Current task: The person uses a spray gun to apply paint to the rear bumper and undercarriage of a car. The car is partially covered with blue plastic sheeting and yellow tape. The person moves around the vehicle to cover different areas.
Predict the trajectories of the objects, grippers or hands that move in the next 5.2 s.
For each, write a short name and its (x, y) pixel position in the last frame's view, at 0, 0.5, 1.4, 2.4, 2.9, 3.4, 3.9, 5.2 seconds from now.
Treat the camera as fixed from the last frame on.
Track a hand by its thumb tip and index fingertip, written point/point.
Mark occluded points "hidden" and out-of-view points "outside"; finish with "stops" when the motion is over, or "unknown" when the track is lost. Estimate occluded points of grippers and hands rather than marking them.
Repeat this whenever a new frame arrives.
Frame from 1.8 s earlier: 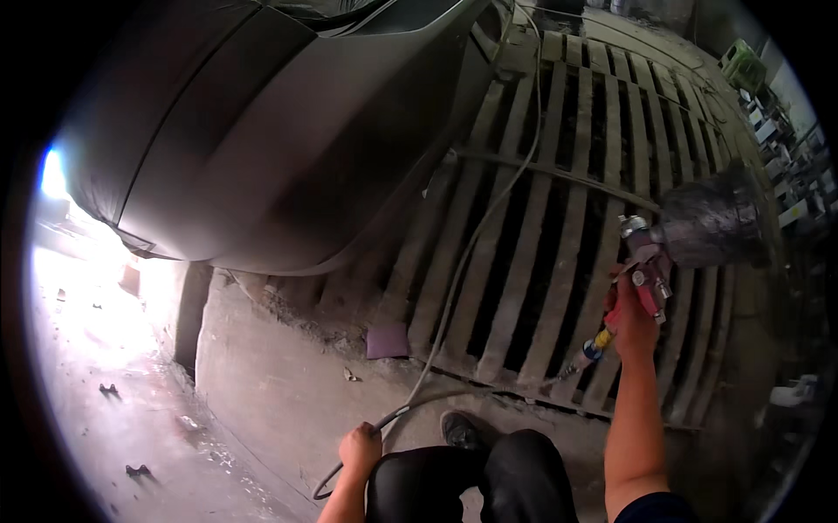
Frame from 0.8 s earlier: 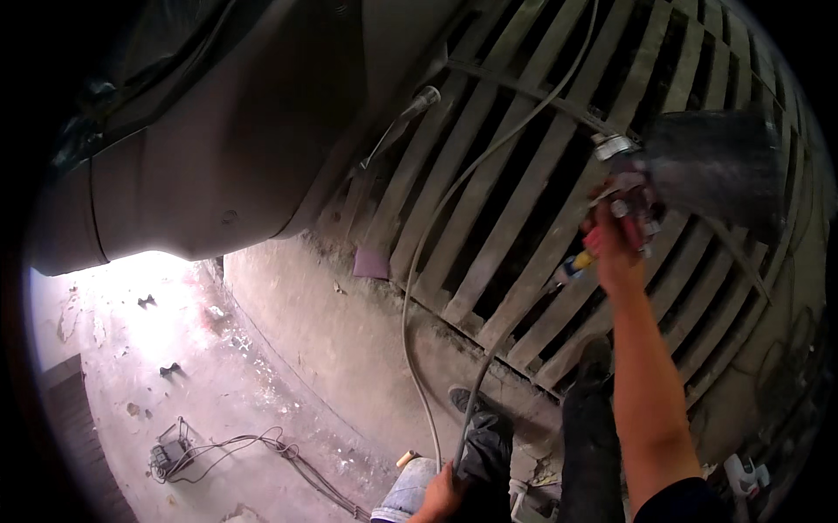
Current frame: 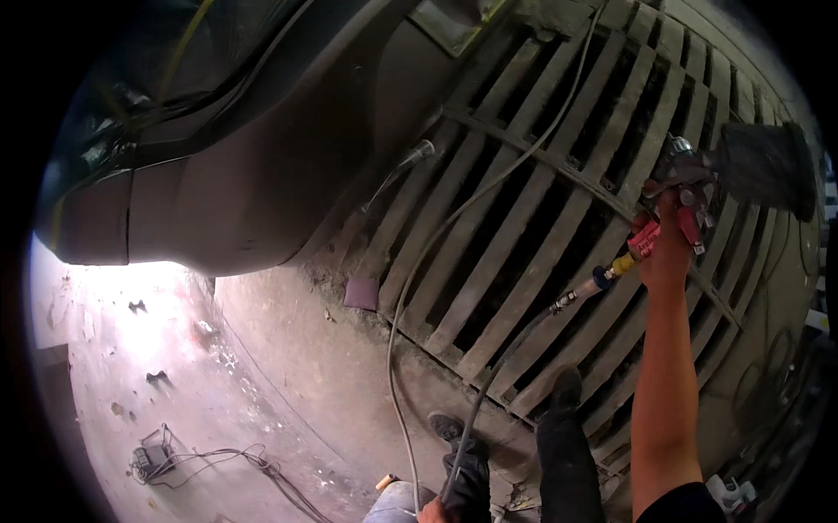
paint spray gun with cup: (714, 177) (496, 411) (346, 438) (453, 500) (370, 476) outside (218, 443) hidden
grey air hose: (482, 392) (467, 481) (447, 496) (459, 465) (431, 468) (434, 479) (419, 479) (516, 459)
left hand: (456, 513)/(439, 500) (464, 518)/(453, 504) (451, 521)/(440, 507) (444, 513)/(435, 502) (402, 519)/(399, 519) (394, 522)/outside outside outside
right hand: (665, 195)/(656, 195) (482, 396)/(475, 351) (361, 408)/(354, 388) (402, 439)/(408, 417) (337, 458)/(340, 442) (317, 505)/(329, 491) (257, 498)/(262, 473) unknown

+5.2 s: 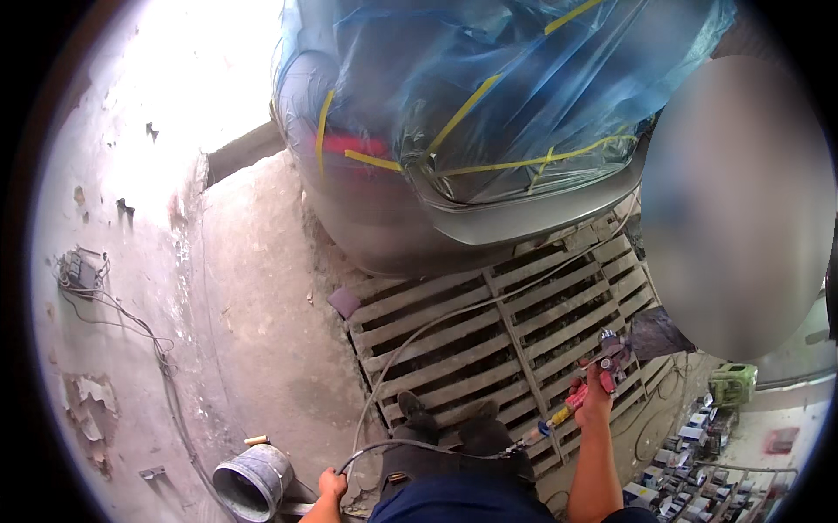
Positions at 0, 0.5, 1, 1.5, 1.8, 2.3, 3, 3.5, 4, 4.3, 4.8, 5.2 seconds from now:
paint spray gun with cup: (628, 345) (564, 240) (574, 246) (583, 233) (576, 234) (594, 223) (667, 231) (630, 221) (664, 242) (590, 283) (657, 297) (539, 353)
grey air hose: (416, 443) (428, 444) (423, 472) (426, 453) (475, 467) (513, 448) (534, 419) (531, 433) (540, 412) (542, 434) (540, 394) (512, 430)
left hand: (345, 473)/(335, 473) (381, 503)/(372, 506) outside outside outside (509, 515)/(507, 518) (515, 496)/(511, 498) (513, 504)/(508, 510) (521, 487)/(517, 493) (522, 493)/(516, 499) (536, 452)/(527, 448) (524, 456)/(511, 451)
right hand: (593, 364)/(587, 362) (541, 291)/(538, 295) (553, 288)/(544, 294) (566, 276)/(554, 275) (574, 280)/(568, 288) (597, 270)/(587, 274) (650, 259)/(643, 262) (628, 256)/(623, 261) (646, 269)/(643, 277) (600, 320)/(596, 313) (629, 308)/(629, 302) (527, 342)/(524, 335)

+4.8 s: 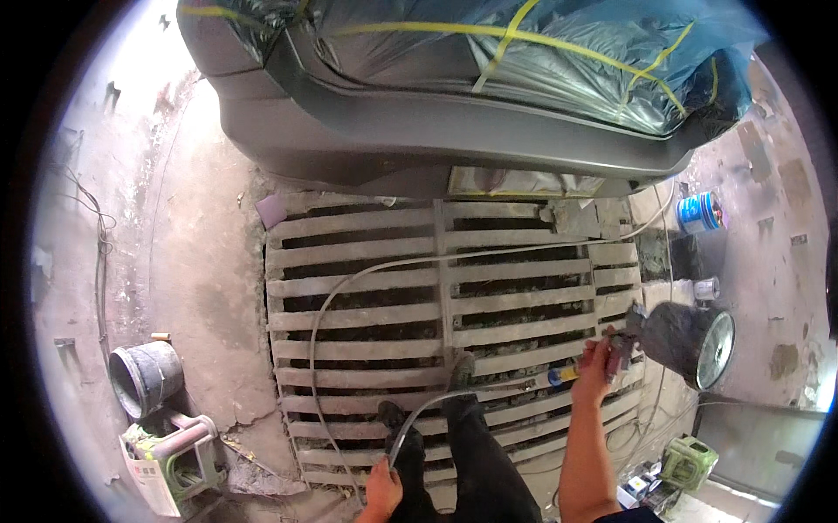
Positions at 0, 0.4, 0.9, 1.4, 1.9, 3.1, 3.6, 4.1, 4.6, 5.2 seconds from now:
paint spray gun with cup: (651, 340) (436, 347) (559, 309) (501, 309) (428, 274) (550, 305) (625, 304) (597, 278) (647, 298) (556, 283)
grey air hose: (432, 401) (385, 430) (427, 366) (393, 347) (371, 348) (418, 332) (446, 310) (445, 321) (469, 319) (420, 350)
left hand: (393, 474)/(386, 463) (384, 468)/(372, 454) (389, 433)/(382, 420) (353, 380)/(349, 374) (338, 366)/(333, 358) (373, 351)/(369, 344) (385, 342)/(381, 334) (387, 348)/(385, 340) (410, 355)/(405, 343) (374, 381)/(368, 372)
right hand: (601, 338)/(604, 329) (423, 324)/(425, 314) (510, 306)/(517, 295) (458, 309)/(462, 298) (407, 303)/(406, 297) (513, 308)/(510, 299) (596, 297)/(594, 292) (569, 288)/(567, 277) (621, 293)/(615, 292) (523, 301)/(522, 299)

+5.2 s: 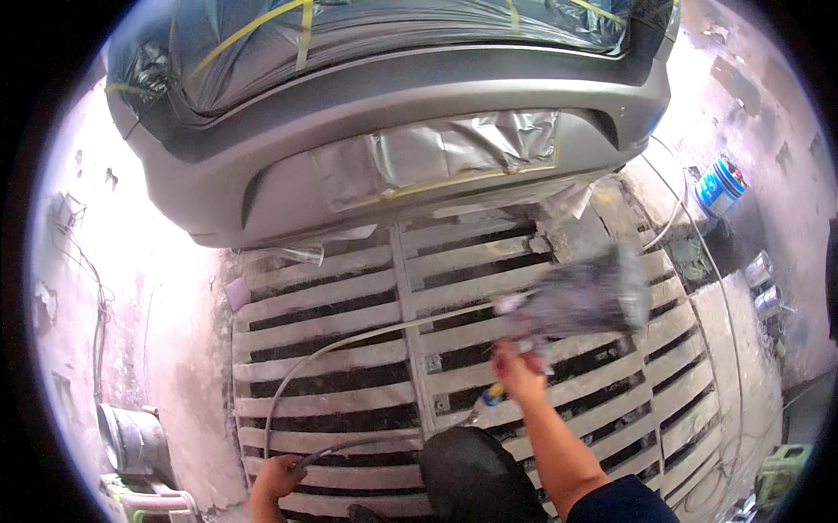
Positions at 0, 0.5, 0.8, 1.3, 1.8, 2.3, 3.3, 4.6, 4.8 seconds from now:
paint spray gun with cup: (550, 314) (554, 324) (393, 322) (661, 339) (630, 308) (648, 315) (711, 306) (688, 276) (546, 368)
grey air hose: (373, 441) (362, 434) (340, 460) (399, 402) (403, 464) (448, 485) (539, 473) (499, 458) (500, 508)
left hand: (305, 475)/(302, 464) (295, 474)/(291, 464) (281, 494)/(277, 484) (310, 460)/(305, 454) (330, 519)/(320, 517) outside outside outside outside
right hand: (504, 353)/(504, 350) (486, 357)/(486, 356) (373, 382)/(370, 380) (617, 339)/(621, 328) (589, 337)/(585, 335) (611, 346)/(605, 339) (679, 297)/(672, 292) (631, 294)/(625, 286) (463, 379)/(464, 360)

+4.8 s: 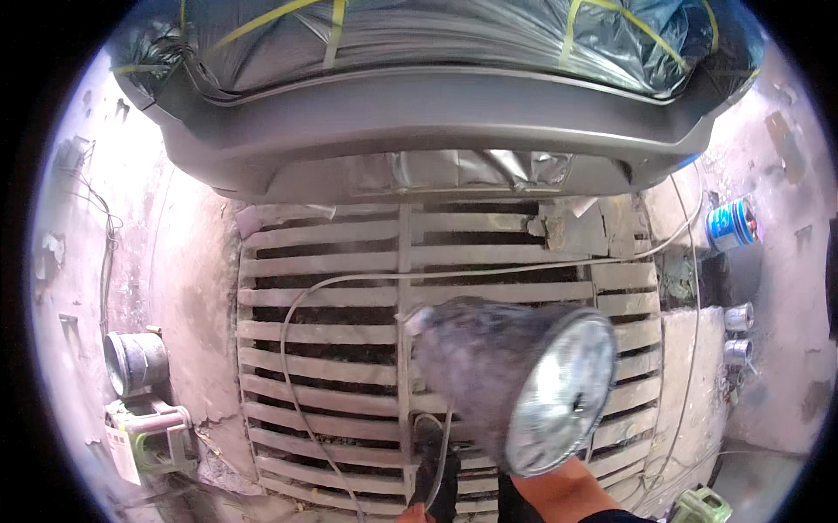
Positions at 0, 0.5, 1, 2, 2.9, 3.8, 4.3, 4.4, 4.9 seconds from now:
paint spray gun with cup: (491, 373) (729, 366) (722, 281) (746, 178) (801, 142) hidden (780, 139) (799, 147) (720, 119)
grey air hose: (444, 451) (485, 470) (501, 469) (462, 453) (588, 430) (659, 404) (620, 449) (628, 440) (499, 439)
left hand: (432, 514)/(425, 507) outside outside (356, 475)/(342, 477) (466, 458)/(446, 454) (521, 456)/(496, 446) (497, 460)/(478, 447) (498, 461)/(478, 447) (376, 460)/(363, 457)
right hand: (432, 366)/(436, 351) (686, 372)/(680, 363) (687, 330)/(681, 333) (721, 272)/(712, 296) (797, 199)/(798, 209) unknown

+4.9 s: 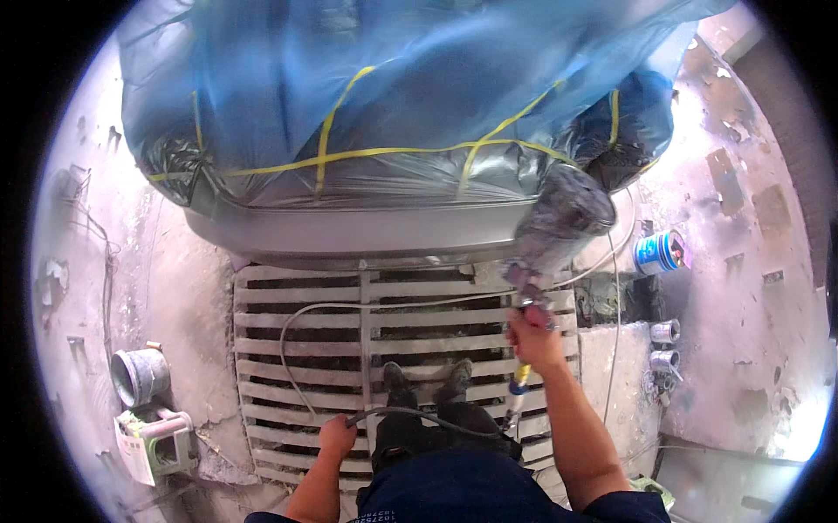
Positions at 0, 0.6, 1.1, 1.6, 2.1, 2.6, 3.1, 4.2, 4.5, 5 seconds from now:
paint spray gun with cup: (543, 255) (548, 268) (554, 321) (686, 320) (591, 327) (663, 351) (597, 330) (601, 320) (531, 325) (631, 323)
grey air hose: (422, 414) (395, 421) (399, 423) (474, 403) (471, 431) (486, 405) (495, 409) (516, 400) (508, 412) (522, 386)
left hand: (354, 426)/(347, 425) (336, 454)/(330, 458) (333, 451)/(324, 455) (403, 443)/(393, 445) (433, 475)/(422, 480) (450, 460)/(441, 467) (484, 468)/(475, 472) (532, 457)/(521, 455) (525, 462)/(516, 456) (524, 453)/(516, 446)
right hand: (512, 313)/(516, 323) (506, 316)/(506, 324) (515, 352)/(509, 348) (654, 328)/(649, 335) (576, 365)/(574, 360) (639, 354)/(634, 349) (573, 350)/(569, 352) (582, 326)/(579, 322) (525, 346)/(522, 343) (612, 323)/(609, 318)

